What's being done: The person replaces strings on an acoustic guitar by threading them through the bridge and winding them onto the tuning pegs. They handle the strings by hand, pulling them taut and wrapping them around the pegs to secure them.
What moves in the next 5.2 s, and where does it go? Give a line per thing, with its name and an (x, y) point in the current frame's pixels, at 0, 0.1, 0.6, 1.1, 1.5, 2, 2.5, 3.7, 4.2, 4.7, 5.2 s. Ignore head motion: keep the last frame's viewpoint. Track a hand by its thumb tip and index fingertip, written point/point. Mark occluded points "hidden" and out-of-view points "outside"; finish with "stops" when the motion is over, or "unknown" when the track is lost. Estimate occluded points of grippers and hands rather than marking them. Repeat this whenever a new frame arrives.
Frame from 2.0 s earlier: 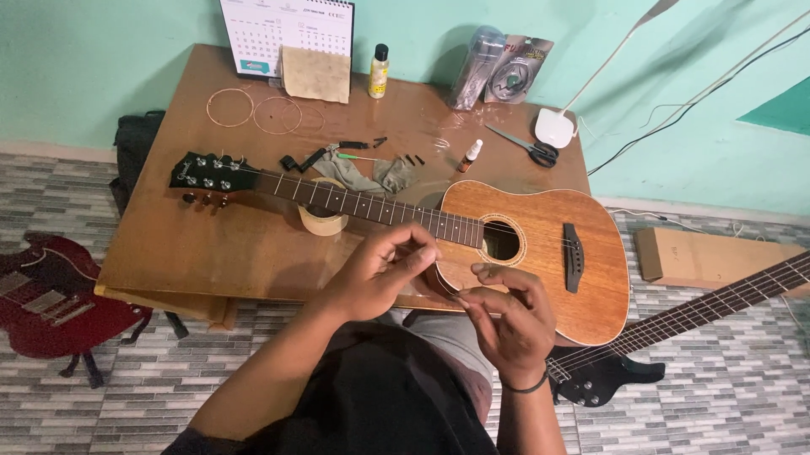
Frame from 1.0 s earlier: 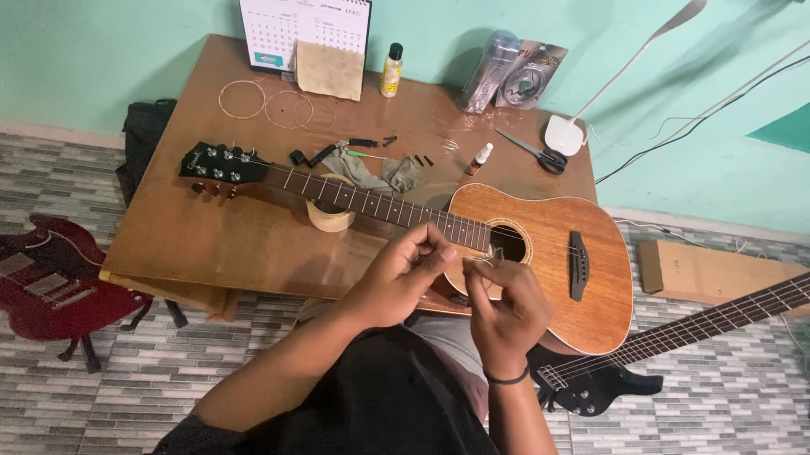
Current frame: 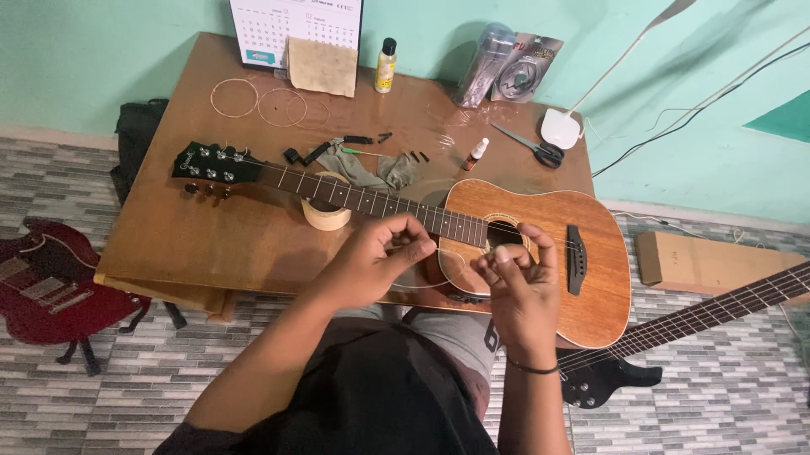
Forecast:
coiled guitar string: (430, 268) (428, 267) (426, 258) (438, 270) (431, 272) (401, 245) (354, 118) (323, 135) stops
left hand: (432, 246)/(429, 257) (426, 239)/(424, 250) (424, 231)/(423, 237) (433, 238)/(433, 249) (422, 240)/(419, 246) (377, 223)/(378, 231) (306, 121)/(292, 94) (360, 153)/(348, 148) (230, 154)/(224, 145) (224, 153)/(219, 151) (248, 157)/(226, 154)
right hand: (500, 253)/(523, 226) (498, 261)/(518, 232) (447, 281)/(456, 254) (461, 262)/(475, 264) (465, 266)/(477, 262) (429, 239)/(435, 224) (374, 99)/(376, 92) (368, 103)/(372, 103) (328, 161)/(330, 158) (315, 192)/(322, 190) (314, 190)/(324, 189)

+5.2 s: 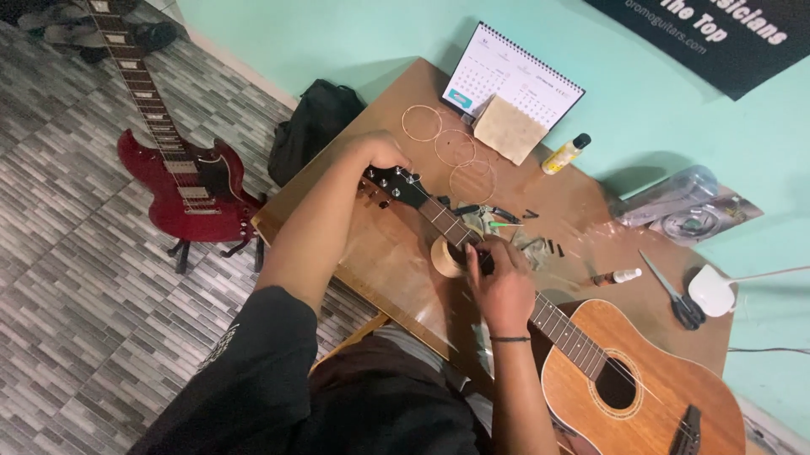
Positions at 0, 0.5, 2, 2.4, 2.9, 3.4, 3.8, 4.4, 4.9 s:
left hand: (417, 181)/(396, 166) (417, 169)/(402, 156) (389, 171)/(395, 179) (413, 177)/(398, 166) (413, 181)/(393, 169) (410, 172)/(394, 167) stops

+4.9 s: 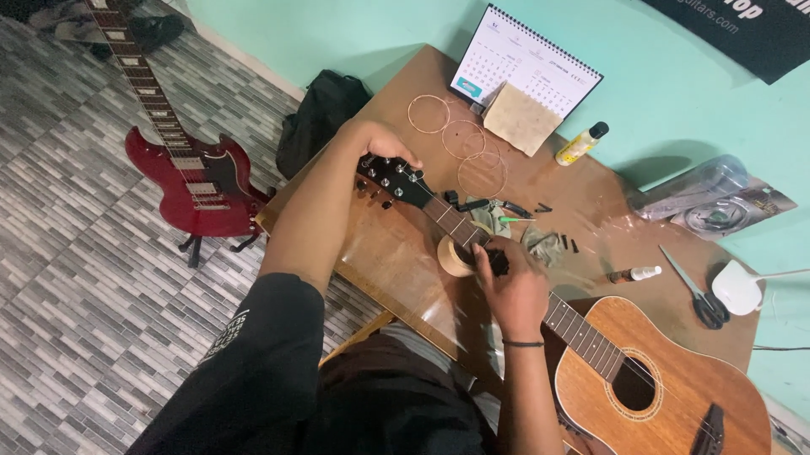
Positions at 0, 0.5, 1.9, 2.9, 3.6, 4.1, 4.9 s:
long thin guitar string: hidden hidden (455, 212) (427, 185) stops
left hand: (417, 165)/(403, 155) (417, 170)/(405, 159) (405, 149)/(401, 166) (408, 151)/(403, 163) (415, 157)/(403, 161) stops
right hand: (478, 244)/(489, 244) (477, 244)/(486, 241) (479, 240)/(487, 234) (418, 195)/(429, 184) (419, 192)/(428, 178) (420, 194)/(429, 177) (419, 194)/(426, 189)

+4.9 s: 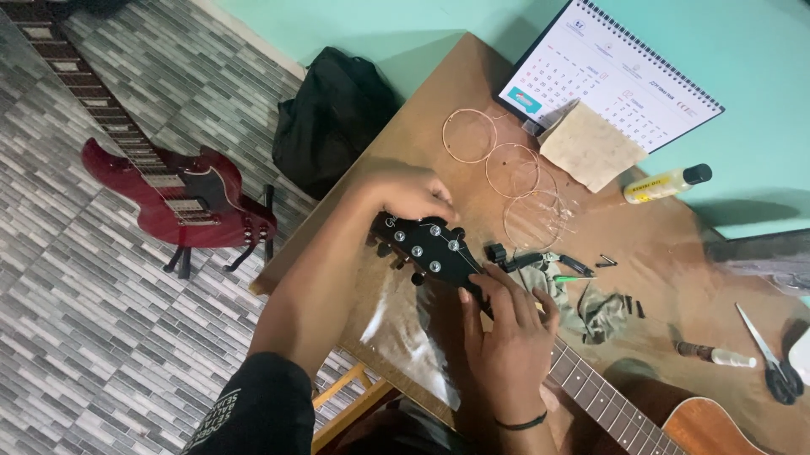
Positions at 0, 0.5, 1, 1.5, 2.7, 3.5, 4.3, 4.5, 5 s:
long thin guitar string: (478, 269) (476, 270) (476, 273) (474, 272) (473, 274) (460, 264) (448, 250) (439, 241) (436, 240)
left hand: (462, 218)/(445, 220) (461, 229)/(444, 233) (458, 230)/(443, 229) (450, 227)/(438, 222) (457, 233)/(440, 231) (439, 240)/(436, 236) (440, 236)/(436, 221) stops
right hand: (466, 288)/(475, 281) (467, 291)/(472, 280) (466, 293)/(476, 287) (465, 294)/(476, 277) (462, 297)/(472, 284) (456, 273)/(466, 274) (439, 261)/(448, 249) (433, 249)/(436, 242) (431, 237)/(437, 242)

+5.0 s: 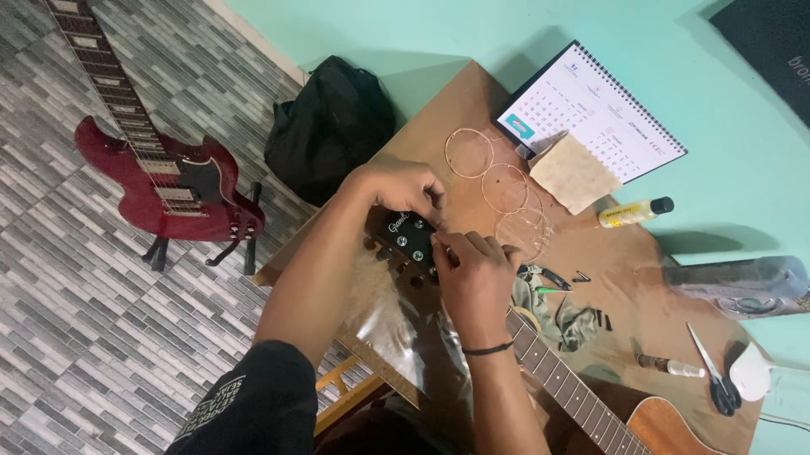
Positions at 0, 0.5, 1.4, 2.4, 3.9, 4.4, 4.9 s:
long thin guitar string: (439, 241) (445, 246) (638, 384) outside (599, 402) (584, 382) (632, 446)
small green-handled tool: (553, 291) (553, 291) (553, 291) (553, 291) (553, 291) (621, 354) (725, 453)
left hand: (448, 233)/(438, 220) (444, 231)/(440, 222) (661, 407)/(667, 393) outside (606, 408)/(590, 403) (576, 376)/(574, 373) (615, 441)/(627, 431)
right hand: (437, 237)/(442, 242) (439, 246)/(443, 250) (625, 389)/(618, 362) outside (614, 368)/(608, 359) (556, 294)/(547, 283) outside/(747, 449)

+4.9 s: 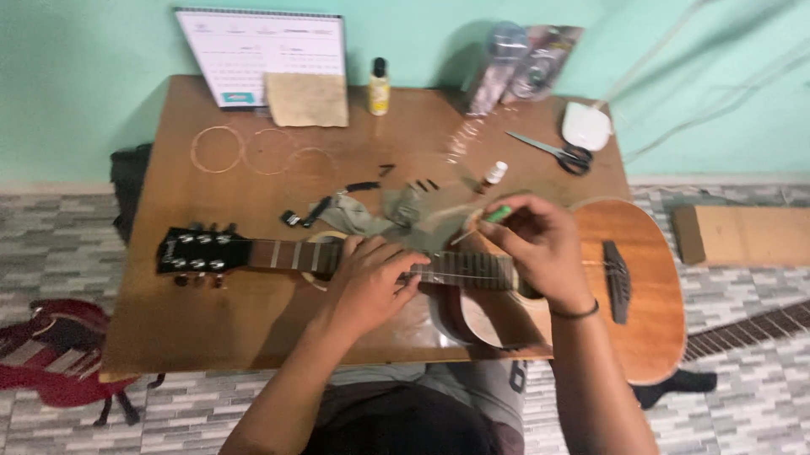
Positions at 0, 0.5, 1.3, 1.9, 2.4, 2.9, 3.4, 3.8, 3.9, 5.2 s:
long thin guitar string: (432, 269) (522, 294) (518, 283) (498, 283) (492, 284) (486, 285) (481, 274) (473, 274) (472, 274) (466, 261)
small green-handled tool: (489, 220) (608, 329) (629, 296) (616, 298) (624, 282) (621, 279) (611, 280) stops
left hand: (417, 276)/(421, 262) (631, 346)/(628, 330) (630, 302)/(623, 301) (621, 306)/(613, 300) (620, 290)/(608, 293) (618, 290)/(604, 294) (607, 293)/(601, 292) (600, 290)/(602, 288) (598, 290)/(601, 290) (602, 292)/(592, 293)
right hand: (482, 231)/(491, 206) (616, 336)/(628, 345) (644, 320)/(653, 308) (631, 303)/(635, 286) (648, 300)/(646, 286) (646, 302)/(643, 280) (630, 300)/(626, 276) (632, 300)/(625, 275) (631, 300)/(625, 275) (639, 281)/(637, 265)

